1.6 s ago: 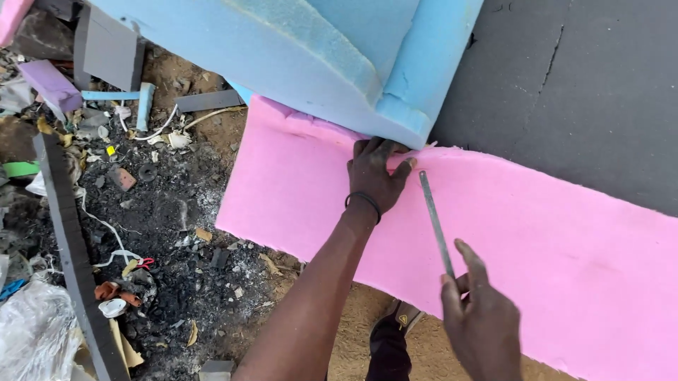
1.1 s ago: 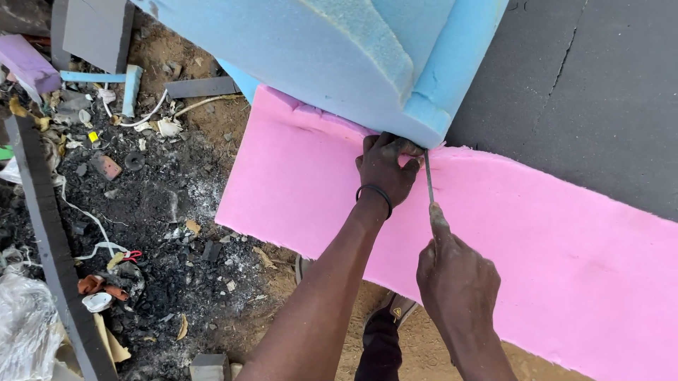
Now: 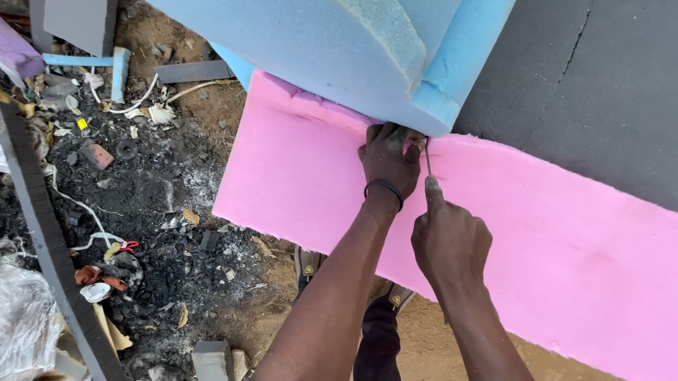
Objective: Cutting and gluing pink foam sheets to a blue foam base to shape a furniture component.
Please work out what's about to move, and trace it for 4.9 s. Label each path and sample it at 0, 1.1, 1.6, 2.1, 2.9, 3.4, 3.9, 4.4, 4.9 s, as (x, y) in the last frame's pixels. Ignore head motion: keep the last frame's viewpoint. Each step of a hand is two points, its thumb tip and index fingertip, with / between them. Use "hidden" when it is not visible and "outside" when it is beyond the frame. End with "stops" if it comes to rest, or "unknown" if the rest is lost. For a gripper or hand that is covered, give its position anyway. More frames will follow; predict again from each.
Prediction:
metal hacksaw blade: (428, 164) (525, 264) stops
large pink foam sheet: (487, 228) (454, 240) (450, 242) (453, 252) (483, 263) (463, 261) (455, 275) (453, 268) (438, 265)
left hand: (417, 150)/(420, 141) (435, 181)/(442, 154) (445, 188)/(440, 157) (481, 172)/(496, 140) (477, 175)/(489, 145) (533, 191)/(552, 163) (566, 200)/(564, 174) (571, 201)/(563, 176) (574, 199)/(563, 172)
right hand: (431, 228)/(430, 191) (441, 140)/(449, 127) (444, 128)/(455, 123) (491, 157)/(506, 141) (497, 157)/(501, 149) (595, 186)/(600, 177) (586, 184)/(578, 188) (644, 207)/(639, 198) outside

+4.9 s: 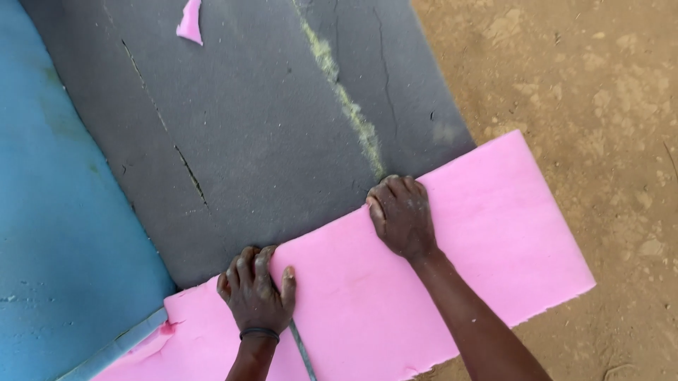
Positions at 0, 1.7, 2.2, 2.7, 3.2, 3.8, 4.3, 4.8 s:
metal hacksaw blade: (301, 347) (301, 347) (301, 347) (349, 257) (237, 358) outside outside outside
large pink foam sheet: (355, 312) (362, 296) (374, 255) (374, 255) outside outside outside outside
left hand: (288, 267)/(270, 250) (292, 268)/(272, 249) (286, 287)/(254, 253) outside outside outside/(61, 367) outside/(59, 369) outside/(55, 367)

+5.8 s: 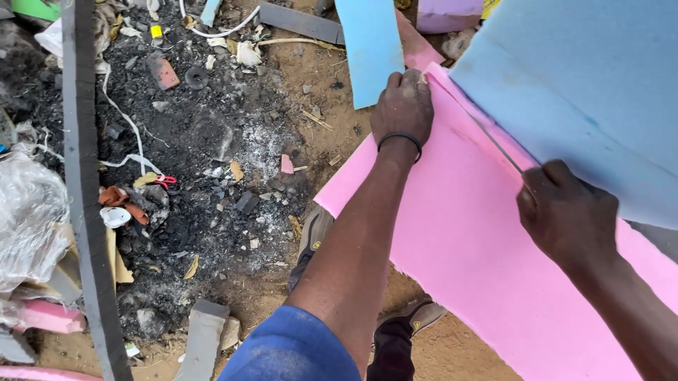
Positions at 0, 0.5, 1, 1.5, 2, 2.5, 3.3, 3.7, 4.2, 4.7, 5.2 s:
metal hacksaw blade: (493, 140) (510, 164) (526, 172) (542, 188) (558, 196) (569, 217) (630, 271) hidden hidden hidden hidden
large pink foam sheet: (524, 275) (548, 303) (566, 304) (567, 303) (570, 305) (563, 313) (572, 310) (564, 296) (559, 278) (564, 272) (593, 291)
long pink foam offcut: hidden hidden hidden hidden hidden hidden hidden hidden hidden (452, 113) (504, 214)
left hand: (421, 79)/(418, 76) (419, 79)/(412, 74) (422, 76)/(413, 77) (420, 72)/(411, 75) (421, 72)/(407, 73) (415, 76)/(402, 78) (414, 75)/(403, 77) (419, 70)/(404, 53) (417, 93)/(410, 87) (413, 117)/(408, 117) (408, 106)/(407, 102)
right hand: (549, 191)/(539, 197) (568, 210)/(563, 221) (578, 213)/(570, 216) (591, 223)/(588, 230) (598, 231)/(587, 225) (610, 233)/(602, 237) outside (634, 352)/(656, 342) (452, 121)/(469, 91) (427, 116)/(420, 99) (504, 257)/(489, 227)

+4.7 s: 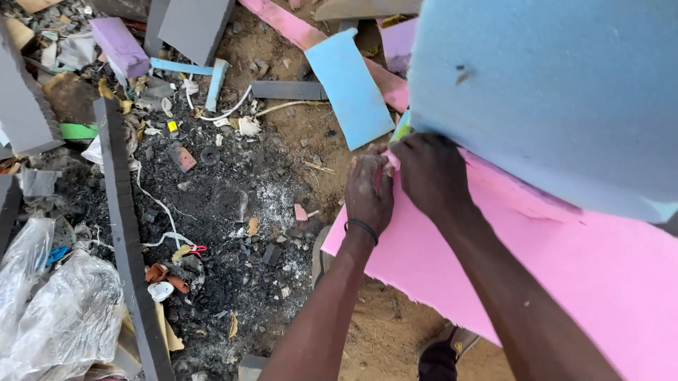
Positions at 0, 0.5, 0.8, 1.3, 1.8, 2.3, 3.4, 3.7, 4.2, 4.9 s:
large pink foam sheet: (561, 286) (582, 298) (585, 304) (564, 302) (554, 295) (560, 297) (574, 302) (572, 304) (558, 297) (537, 290)
long pink foam offcut: (424, 157) (496, 237) (504, 247) (518, 263) stops
tapered pink foam offcut: hidden hidden hidden hidden hidden (537, 196) outside outside hidden hidden
left hand: (391, 167)/(387, 167) (384, 160)/(383, 155) (381, 155)/(379, 149) (422, 138)/(379, 139) (432, 168)/(376, 146) (428, 170)/(374, 145) (428, 164)/(376, 147) (429, 164)/(376, 140) (432, 158)/(369, 143) (406, 124)/(393, 114)
right hand: (404, 163)/(394, 150) (506, 277)/(483, 252) (522, 232)/(510, 212) (470, 181)/(480, 177) (466, 168)/(485, 182) (527, 207)/(532, 217) (518, 185)/(532, 199) (527, 188)/(534, 202) outside (434, 175)/(442, 147)

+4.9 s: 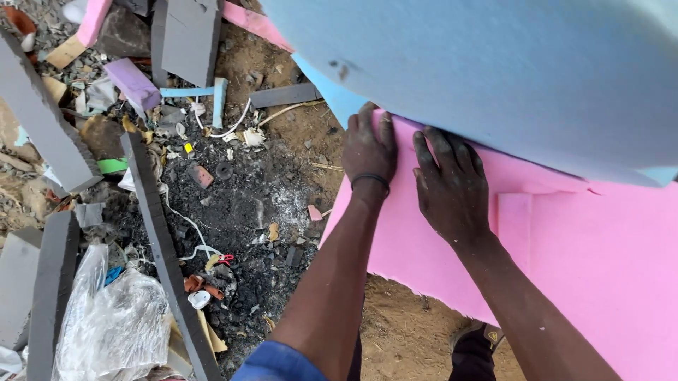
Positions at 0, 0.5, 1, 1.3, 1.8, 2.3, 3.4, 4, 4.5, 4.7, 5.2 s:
large pink foam sheet: (572, 270) (603, 285) (615, 284) (615, 284) (615, 284) (615, 284) (615, 284) (615, 284) (604, 275) (620, 285) (628, 294)
left hand: (385, 114)/(373, 106) (393, 122)/(377, 122) (397, 139)/(377, 129) (434, 176)/(456, 145) (461, 170)/(451, 154) (460, 169)/(439, 167) (461, 169)/(448, 150) (402, 156)/(397, 138) (381, 112)/(364, 120) (381, 117)/(360, 126) (511, 217)/(461, 180)
right hand: (416, 164)/(416, 135) (405, 159)/(417, 130) (447, 197)/(457, 161) (448, 195)/(463, 151) (462, 207)/(471, 174) (484, 214)/(528, 185) (459, 202)/(495, 160) (458, 203)/(494, 158) (463, 203)/(503, 154) (561, 194)/(567, 185) (566, 198)/(624, 175)

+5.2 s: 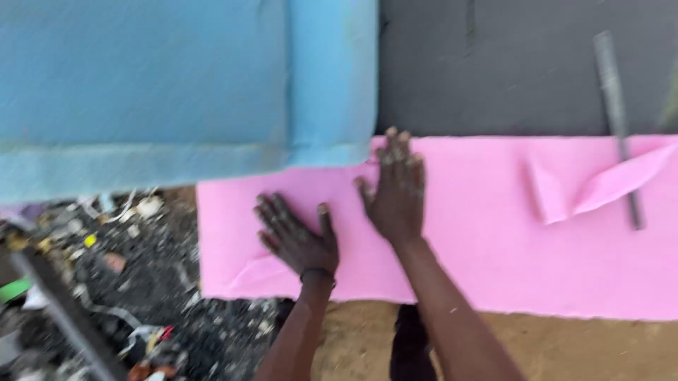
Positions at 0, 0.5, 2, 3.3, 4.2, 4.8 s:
metal hacksaw blade: (618, 129) (618, 129) (658, 131) hidden outside outside
left hand: (333, 211)/(279, 197) (330, 202)/(275, 193) (547, 243)/(529, 201) unknown
right hand: (359, 182)/(382, 153) (608, 139)/(642, 111) (620, 212)/(637, 215) unknown

